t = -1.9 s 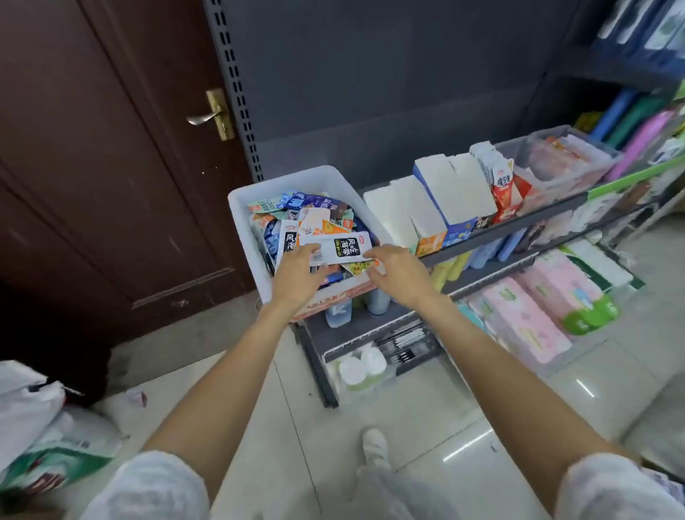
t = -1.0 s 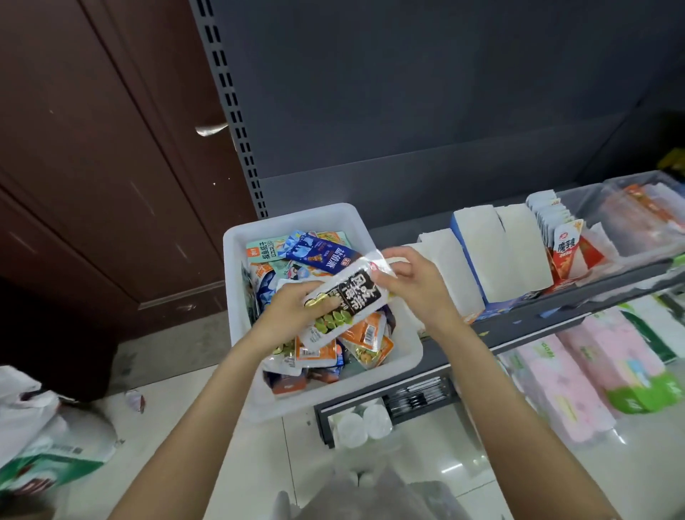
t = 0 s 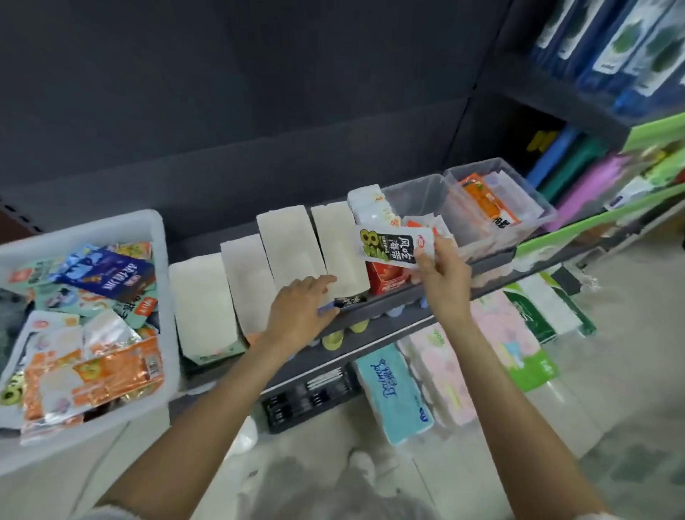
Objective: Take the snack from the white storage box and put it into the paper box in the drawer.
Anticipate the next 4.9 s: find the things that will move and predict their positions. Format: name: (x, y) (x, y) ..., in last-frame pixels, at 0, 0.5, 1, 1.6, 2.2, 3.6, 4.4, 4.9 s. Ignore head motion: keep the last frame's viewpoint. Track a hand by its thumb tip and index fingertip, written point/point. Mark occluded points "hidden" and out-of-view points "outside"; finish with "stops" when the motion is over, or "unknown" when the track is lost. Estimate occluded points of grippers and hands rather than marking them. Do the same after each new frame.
white and black seaweed snack packet: (395, 246) (362, 290) (366, 291) (366, 291) (366, 291) (366, 291) hidden hidden
white and black seaweed snack packet: (24, 362) (24, 362) (24, 362) (24, 362) (24, 362) (399, 263) (361, 285) (368, 291)
left hand: (337, 303)/(336, 275) (341, 319)/(342, 306) (334, 295)/(334, 284) (14, 358)/(11, 339) (10, 327)/outside (319, 295)/(320, 273) (349, 299)/(347, 286) (163, 311)/(163, 302)
right hand: (419, 249)/(412, 243) (376, 282)/(357, 277) (381, 279)/(363, 264) (114, 328)/(96, 322) (45, 331)/(45, 301) (433, 276)/(430, 280) (379, 290)/(362, 284) (233, 301)/(216, 300)

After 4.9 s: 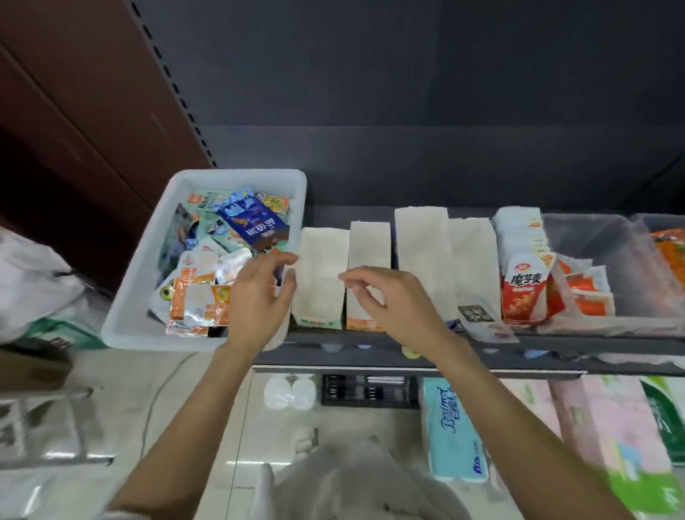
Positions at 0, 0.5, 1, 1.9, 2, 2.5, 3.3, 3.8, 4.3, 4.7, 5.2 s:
orange and white snack packet: (210, 306) (217, 301) (312, 236) (368, 318) (368, 318) (368, 318) hidden hidden hidden hidden hidden
orange and white snack packet: (232, 267) (232, 267) (232, 267) (232, 267) (247, 282) (247, 287) (401, 265) (370, 321) stops
orange and white snack packet: (188, 289) (188, 289) (188, 289) (188, 289) (188, 289) (188, 289) (188, 289) (188, 289) (188, 289) (197, 285) (168, 260)
left hand: (293, 269)/(293, 260) (213, 290)/(212, 269) (299, 260)/(297, 248) (296, 291)/(303, 279) (251, 282)/(245, 274) (234, 281)/(221, 251) (367, 314)/(372, 315) (351, 346)/(357, 330) (238, 287)/(235, 266) (211, 295)/(190, 259) (188, 251)/(154, 207)
right hand: (355, 284)/(339, 277) (228, 310)/(220, 280) (322, 239)/(321, 240) (398, 302)/(380, 287) (339, 277)/(323, 272) (231, 275)/(245, 245) (427, 266)/(421, 255) (377, 310)/(361, 304) (279, 261)/(267, 253) (247, 261)/(249, 225) (202, 256)/(216, 220)

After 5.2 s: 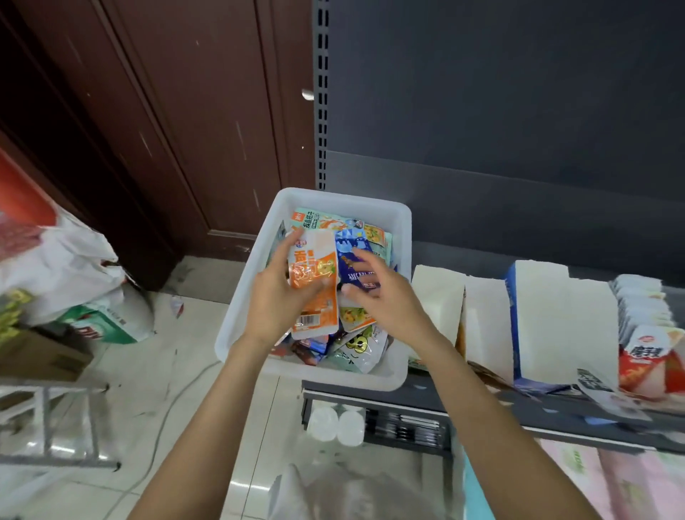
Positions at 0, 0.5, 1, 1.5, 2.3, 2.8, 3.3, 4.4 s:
orange and white snack packet: (314, 284) (548, 285) (514, 343) (484, 367) (487, 370) stops
dark blue snack packet: (358, 265) (358, 265) (358, 265) (358, 265) (356, 255) (518, 307) (612, 338) (549, 337)
left hand: (329, 276)/(303, 228) (530, 333)/(527, 271) (498, 342)/(505, 336) (459, 338)/(477, 325) (347, 290)/(337, 248) (484, 308)/(495, 289) (588, 352)/(588, 336) (536, 329)/(533, 324)
right hand: (342, 284)/(352, 248) (561, 297)/(635, 256) (567, 325)/(565, 324) (512, 376)/(495, 365) (377, 263)/(377, 258) (569, 278)/(577, 251) (661, 348)/(633, 330) (596, 337)/(589, 335)

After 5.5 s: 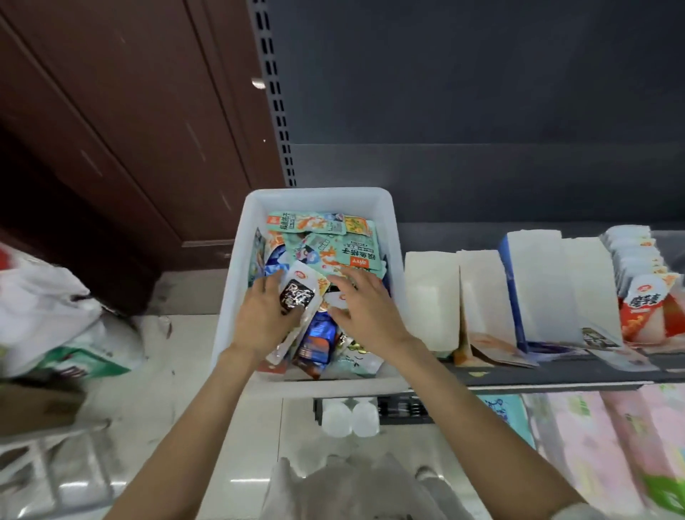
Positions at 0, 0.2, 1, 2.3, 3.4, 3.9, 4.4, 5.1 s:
white and black seaweed snack packet: (294, 306) (292, 312) (460, 291) (607, 343) stops
mint green snack packet: (345, 257) (345, 257) (345, 257) (345, 257) (345, 257) (344, 268) (398, 250) (644, 287)
left hand: (299, 306)/(277, 271) (301, 304)/(280, 273) (435, 306)/(444, 281) (582, 289)/(579, 283) (333, 280)/(333, 243) (334, 256)/(338, 236) (375, 251)/(366, 204) (552, 287)/(556, 257)
right hand: (331, 303)/(330, 273) (317, 301)/(321, 268) (513, 280)/(508, 270) outside (351, 301)/(344, 271) (369, 267)/(364, 264) (441, 229)/(432, 242) outside

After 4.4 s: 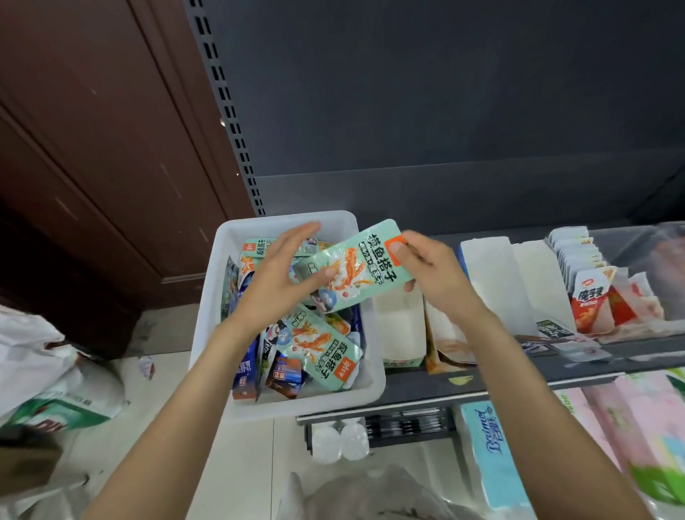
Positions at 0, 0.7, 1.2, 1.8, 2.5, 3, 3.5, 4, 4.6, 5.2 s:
mint green snack packet: (356, 266) (578, 280) (596, 276) (419, 326) (400, 350) stops
mint green snack packet: (319, 346) (319, 346) (319, 346) (319, 346) (319, 350) (339, 285) (406, 301) (401, 341) stops
mint green snack packet: hidden (314, 279) (314, 279) (314, 279) (314, 279) (314, 279) (314, 279) (321, 285) (328, 272) (409, 308)
left hand: (334, 268)/(324, 226) (501, 288)/(501, 260) (525, 330)/(530, 331) (394, 318)/(402, 311) (311, 347)/(320, 308) (318, 285)/(319, 282) (376, 328)/(366, 295) (307, 283)/(306, 264) (312, 262)/(319, 246) (388, 298)/(394, 297)
right hand: (393, 243)/(388, 256) (619, 274)/(621, 257) (633, 273)/(634, 259) (440, 314)/(415, 302) (323, 339)/(330, 315) (359, 291)/(359, 280) (429, 303)/(418, 298) (353, 290)/(341, 284) (324, 273)/(336, 243) (425, 310)/(414, 299)

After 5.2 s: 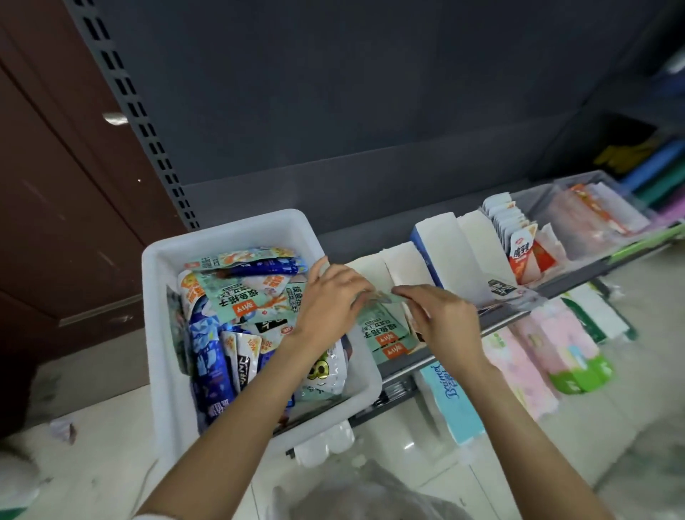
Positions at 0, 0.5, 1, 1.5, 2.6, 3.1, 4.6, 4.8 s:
mint green snack packet: (383, 298) (378, 322) (378, 322) (378, 322) (378, 322) hidden hidden hidden
mint green snack packet: (227, 259) (227, 259) (227, 259) (256, 245) (389, 288) (384, 324) stops
mint green snack packet: hidden hidden hidden hidden hidden hidden (398, 270) (403, 287)
left hand: (364, 294)/(369, 291) (341, 305)/(342, 293) (227, 281)/(207, 256) (207, 276)/(184, 264) (373, 287)/(380, 279) (338, 310)/(341, 301) (382, 277)/(392, 265) (383, 288)/(391, 279)
right hand: (407, 300)/(393, 291) (383, 309)/(362, 290) (256, 264)/(239, 235) (288, 250)/(279, 245) (413, 277)/(408, 277) (379, 299)/(355, 282) (430, 256)/(425, 252) (432, 275)/(429, 276)

